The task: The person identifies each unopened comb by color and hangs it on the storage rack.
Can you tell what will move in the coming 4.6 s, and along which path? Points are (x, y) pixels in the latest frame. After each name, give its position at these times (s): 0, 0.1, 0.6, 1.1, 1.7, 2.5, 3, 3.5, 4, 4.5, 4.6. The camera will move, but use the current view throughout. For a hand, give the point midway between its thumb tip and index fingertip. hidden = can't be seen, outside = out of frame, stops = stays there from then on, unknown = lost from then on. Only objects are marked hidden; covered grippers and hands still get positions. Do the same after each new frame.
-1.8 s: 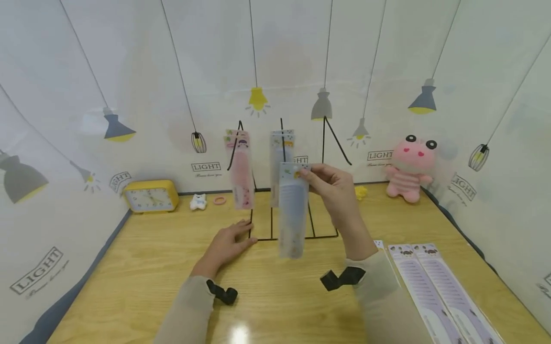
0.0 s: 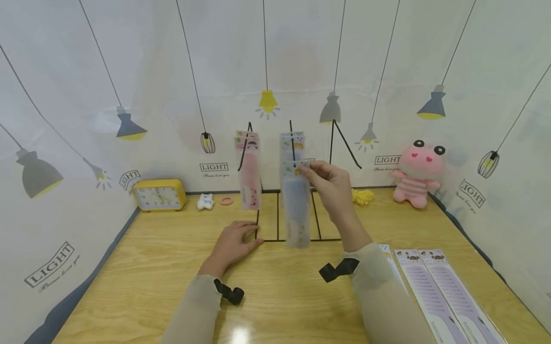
packaged blue comb: (296, 204) (297, 202) (296, 184) (290, 179) stops
right hand: (301, 169) (299, 166) (297, 152) (300, 150) (340, 192) (380, 236) (383, 249) (385, 239) (387, 233) (390, 233) (391, 230)

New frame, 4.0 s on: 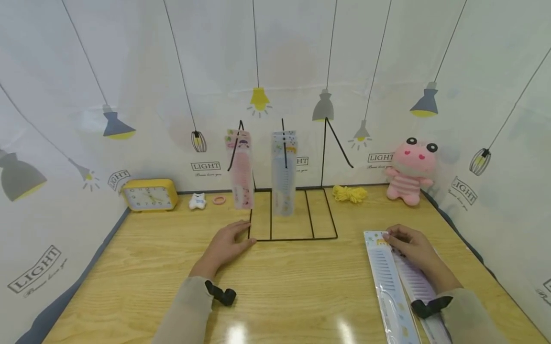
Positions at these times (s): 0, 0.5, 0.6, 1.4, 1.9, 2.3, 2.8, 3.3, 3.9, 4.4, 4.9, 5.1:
packaged blue comb: (389, 286) (390, 287) (391, 286) (391, 280) (391, 278) (379, 273) (335, 250) (291, 214) (288, 205) (288, 200) (286, 186) (285, 185)
right hand: (380, 231) (383, 231) (384, 229) (389, 222) (392, 218) (383, 209) (345, 196) (305, 175) (297, 167) (294, 160) (294, 150) (294, 150)

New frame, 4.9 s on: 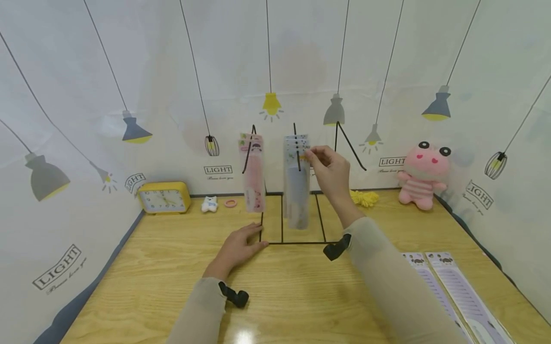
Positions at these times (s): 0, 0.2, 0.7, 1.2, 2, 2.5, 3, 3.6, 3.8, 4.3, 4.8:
right hand: (306, 153) (306, 153) (322, 168) (353, 180) (404, 223) (406, 241) (409, 248) (406, 240) stops

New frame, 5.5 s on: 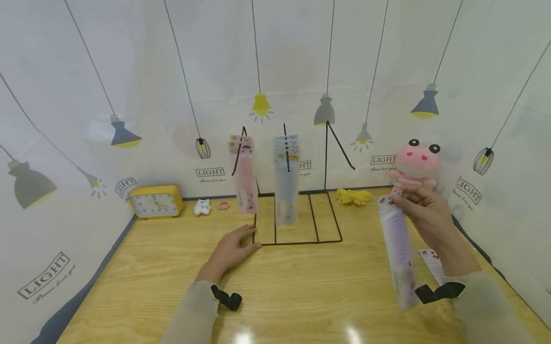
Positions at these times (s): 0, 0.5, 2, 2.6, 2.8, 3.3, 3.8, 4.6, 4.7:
packaged purple comb: (398, 250) (351, 216) (329, 178) stops
packaged purple comb: (436, 269) (436, 269) (436, 269) (436, 269) (436, 269) (436, 269) (436, 269) (436, 269) (448, 285)
right hand: (392, 194) (362, 172) (344, 143) (370, 168) (381, 182) (406, 210) (424, 228) (433, 242) (432, 244)

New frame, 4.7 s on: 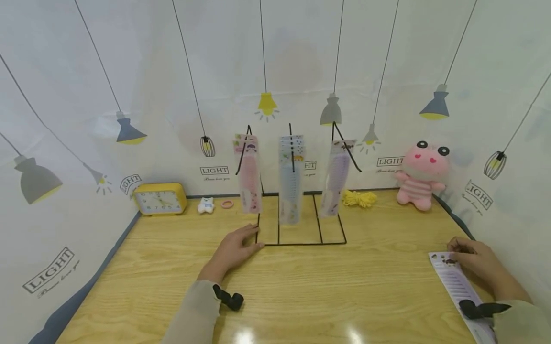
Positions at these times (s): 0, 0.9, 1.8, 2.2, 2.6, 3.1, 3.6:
packaged purple comb: (461, 295) (458, 287) (410, 238) (371, 217) (361, 211) (351, 194) (340, 184)
right hand: (439, 249) (435, 240) (401, 184) (372, 172) (366, 167) (357, 155) (353, 148)

